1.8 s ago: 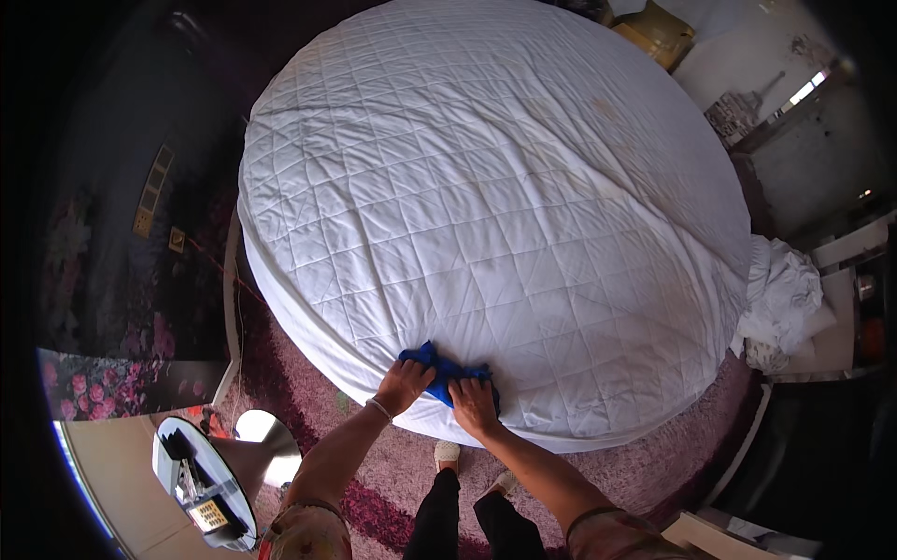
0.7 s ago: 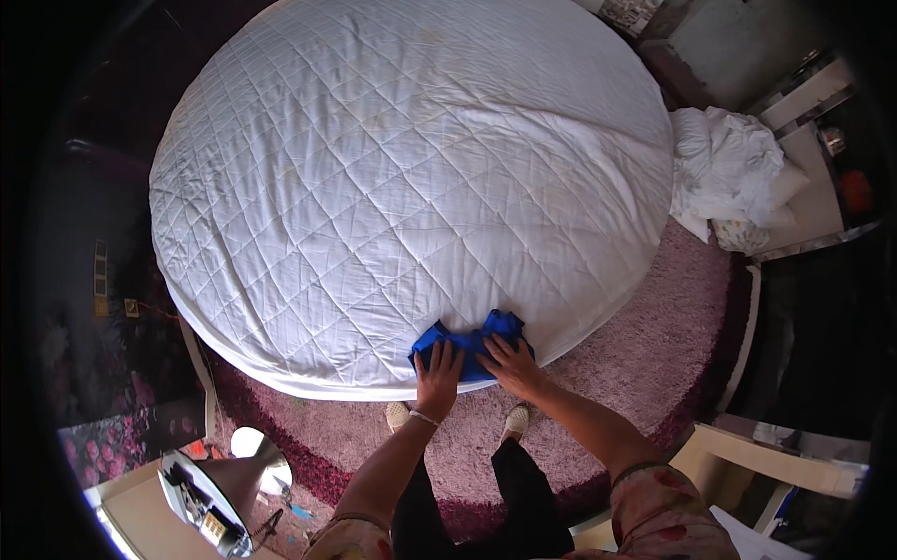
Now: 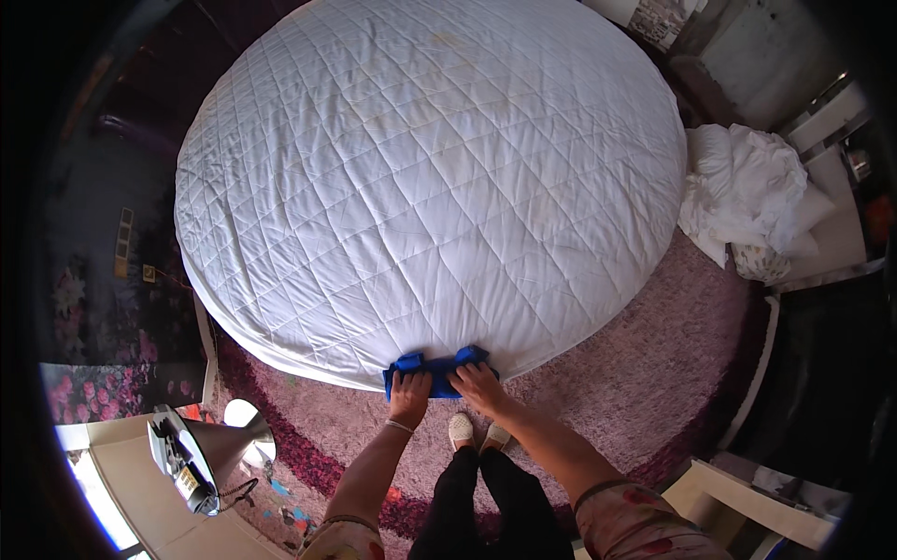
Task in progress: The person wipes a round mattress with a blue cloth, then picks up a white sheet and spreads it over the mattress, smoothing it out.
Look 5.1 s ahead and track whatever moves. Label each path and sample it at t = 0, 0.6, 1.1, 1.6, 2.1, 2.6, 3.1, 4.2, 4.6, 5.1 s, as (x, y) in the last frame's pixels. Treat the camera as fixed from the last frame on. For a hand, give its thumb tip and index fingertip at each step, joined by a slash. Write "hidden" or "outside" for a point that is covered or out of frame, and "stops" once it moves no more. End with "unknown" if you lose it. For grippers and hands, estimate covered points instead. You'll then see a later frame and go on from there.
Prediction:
blue cloth: (439, 374) (532, 312) (529, 330) (528, 334) (540, 355) (495, 445) (343, 483) (233, 279) (241, 285) (239, 289)
left hand: (424, 383)/(427, 373) (520, 334)/(526, 311) (524, 341)/(523, 326) (532, 341)/(532, 336) (542, 361)/(545, 345) (496, 457)/(489, 431) (337, 487)/(336, 472) (231, 293)/(237, 277) (233, 297)/(238, 281) (232, 294)/(232, 291)
right hand: (460, 386)/(450, 376) (563, 320)/(545, 309) (557, 340)/(544, 330) (559, 338)/(548, 330) (585, 362)/(566, 343) (547, 431)/(514, 424) (382, 486)/(360, 469) (246, 299)/(241, 282) (252, 307)/(251, 289) (248, 305)/(252, 293)

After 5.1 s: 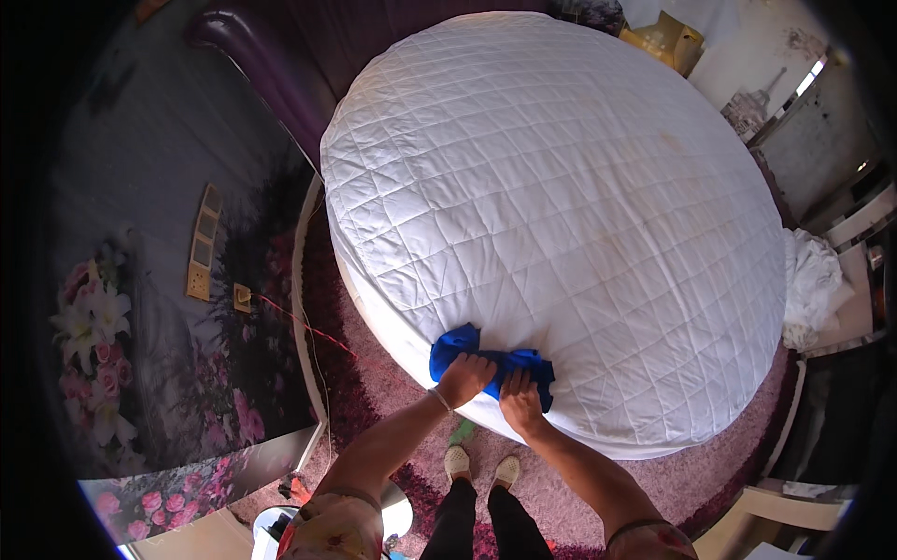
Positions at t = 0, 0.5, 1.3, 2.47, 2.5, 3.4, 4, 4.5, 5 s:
blue cloth: (493, 368) (484, 392) (547, 396) (437, 330) (427, 317) (384, 256) (338, 257) (386, 276) (461, 352)
left hand: (486, 376)/(485, 372) (475, 400)/(475, 395) (543, 419)/(557, 399) (434, 344)/(451, 327) (422, 327)/(438, 310) (363, 261)/(381, 251) (323, 256)/(332, 252) (370, 279)/(391, 268) (447, 359)/(461, 354)
right hand: (508, 389)/(513, 374) (497, 413)/(503, 403) (559, 436)/(563, 410) (468, 370)/(465, 340) (458, 353)/(454, 323) (385, 292)/(391, 270) (338, 290)/(343, 276) (398, 316)/(399, 293) (465, 387)/(467, 371)

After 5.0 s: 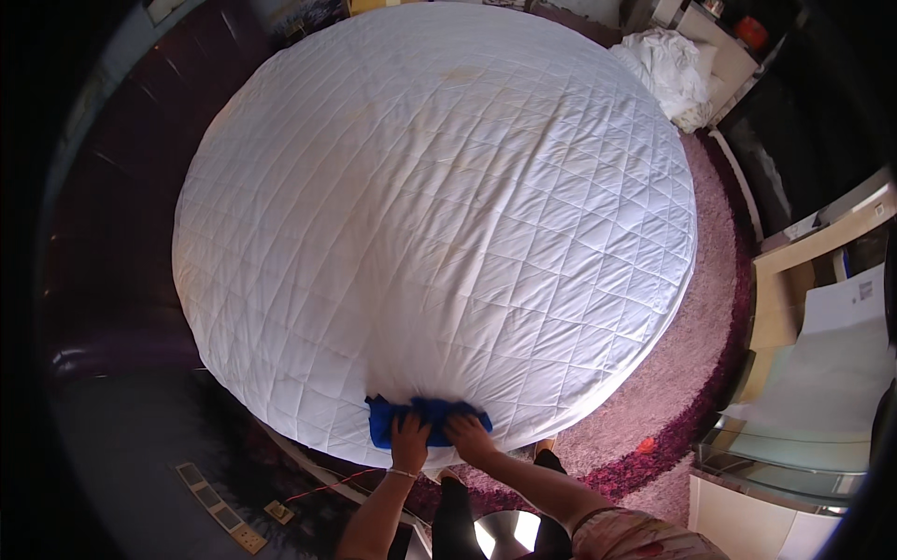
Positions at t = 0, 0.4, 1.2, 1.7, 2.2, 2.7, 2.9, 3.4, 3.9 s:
blue cloth: (429, 421) (459, 365) (521, 401) (601, 332) (600, 352) (642, 345) (671, 295) (659, 263) (667, 274)
left hand: (424, 436)/(430, 425) (452, 377)/(460, 354) (513, 423)/(521, 401) (593, 356)/(599, 331) (606, 362)/(605, 357) (645, 351)/(645, 341) (671, 300)/(673, 290) (669, 273)/(663, 260) (674, 277)/(673, 277)
right hand: (454, 440)/(445, 428) (494, 371)/(482, 357) (548, 416)/(536, 405) (626, 339)/(616, 328) (624, 355)/(626, 351) (660, 344)/(657, 337) (684, 298)/(679, 286) (677, 255)/(668, 247) (679, 262)/(676, 259)

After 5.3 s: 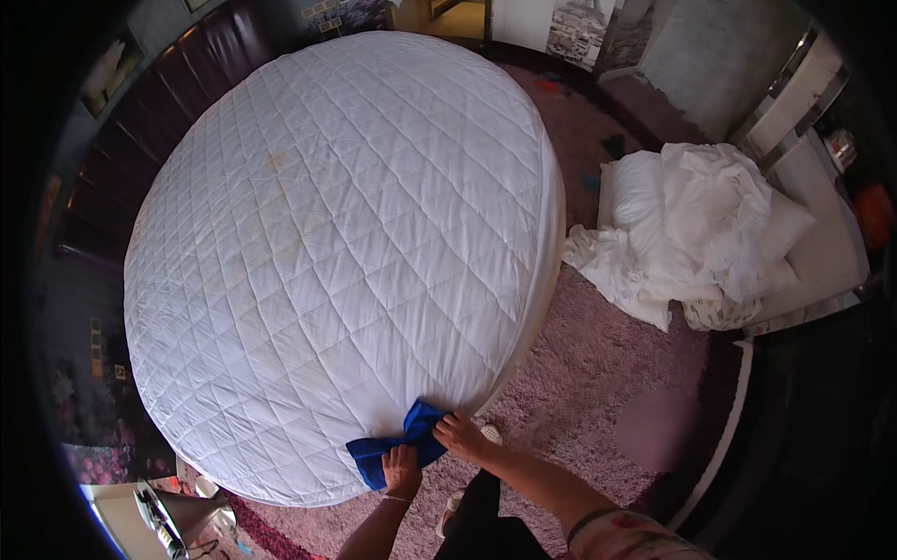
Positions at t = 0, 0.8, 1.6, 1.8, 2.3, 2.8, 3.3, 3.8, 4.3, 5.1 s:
blue cloth: (402, 445) (488, 273) (492, 291) (493, 295) (506, 197) (505, 203) (524, 209) (525, 186) (515, 218) (588, 176)
left hand: (411, 458)/(413, 455) (513, 293)/(505, 276) (517, 303)/(513, 300) (516, 305)/(512, 301) (531, 210)/(520, 196) (526, 207)/(524, 202) (545, 214)/(544, 211) (547, 197)/(533, 180) (542, 227)/(531, 214) (592, 177)/(590, 157)
right hand: (441, 440)/(439, 434) (526, 253)/(511, 244) (527, 272)/(525, 268) (523, 273)/(522, 272) (537, 175)/(524, 169) (530, 186)/(528, 184) (544, 188)/(546, 187) (543, 165)/(528, 160) (539, 206)/(528, 204) (615, 177)/(592, 166)

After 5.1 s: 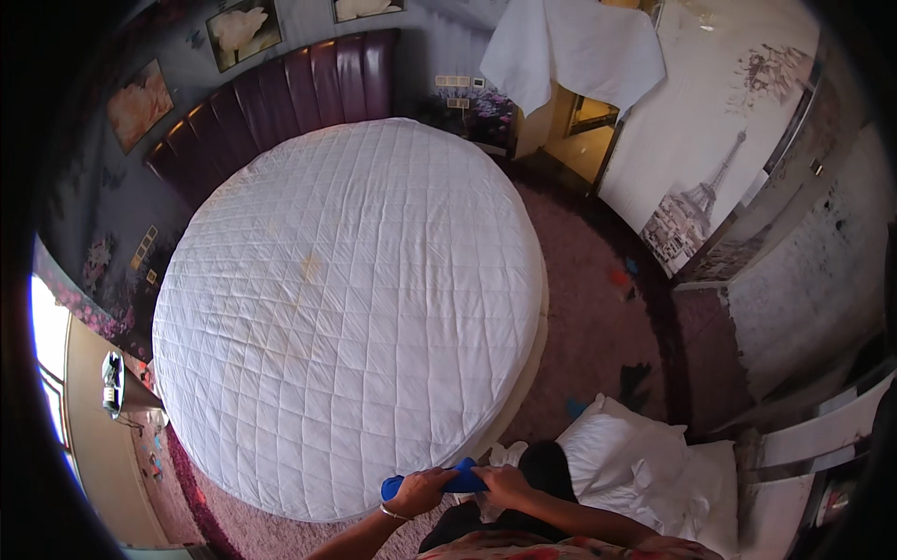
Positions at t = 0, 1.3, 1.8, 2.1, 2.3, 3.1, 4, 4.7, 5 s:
blue cloth: (446, 480) (617, 279) (634, 246) (632, 238) (642, 242) (700, 299) (718, 357) (709, 379) (716, 397)
left hand: (440, 487)/(457, 471) (620, 286)/(624, 270) (639, 244)/(641, 233) (639, 231)/(635, 222) (649, 232)/(641, 226) (700, 289)/(692, 287) (724, 355)/(716, 359) (715, 373)/(706, 378) (721, 392)/(712, 394)
right hand: (478, 489)/(471, 468) (644, 289)/(633, 268) (657, 247)/(644, 233) (649, 232)/(637, 224) (651, 224)/(638, 225) (683, 270)/(680, 282) (700, 335)/(699, 353) (696, 354)/(692, 370) (705, 370)/(699, 385)

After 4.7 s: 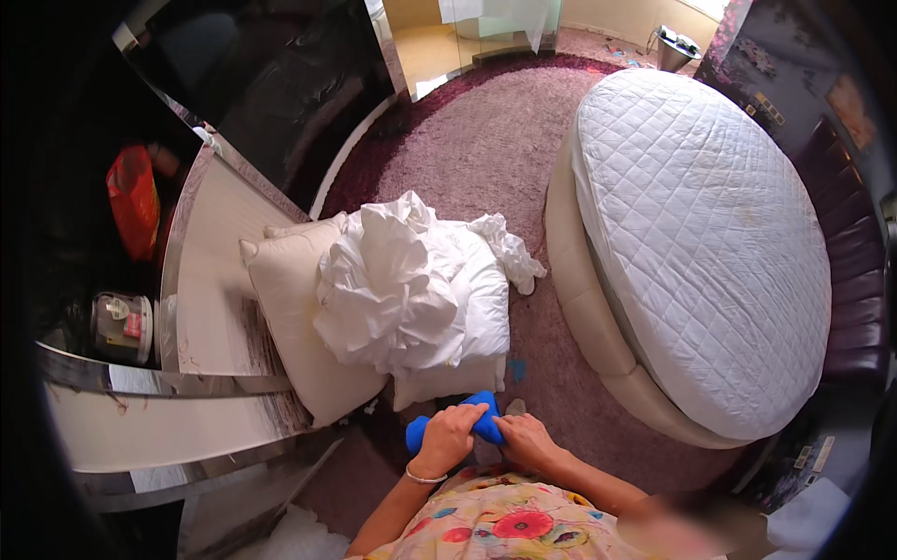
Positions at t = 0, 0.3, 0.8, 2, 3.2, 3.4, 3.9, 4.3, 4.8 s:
blue cloth: (465, 421) (438, 405) (407, 406) (450, 389) (380, 294) (371, 340) (307, 324) (412, 284) (371, 322)
crumpled white sheet: (394, 287) (394, 287) (394, 287) (394, 287) (401, 268) (401, 286) (383, 282) (390, 267) (388, 272)
left hand: (469, 426)/(484, 406) (441, 411)/(460, 392) (411, 408)/(427, 390) (457, 395)/(475, 373) (370, 289)/(370, 280) (363, 328)/(365, 322) (295, 320)/(295, 307) (407, 280)/(412, 271) (371, 308)/(371, 304)
right hand: (501, 442)/(492, 420) (476, 432)/(471, 409) (447, 435)/(442, 413) (493, 411)/(481, 388) (394, 295)/(393, 288) (380, 343)/(383, 336) (322, 334)/(319, 320) (429, 294)/(430, 281) (389, 319)/(390, 311)

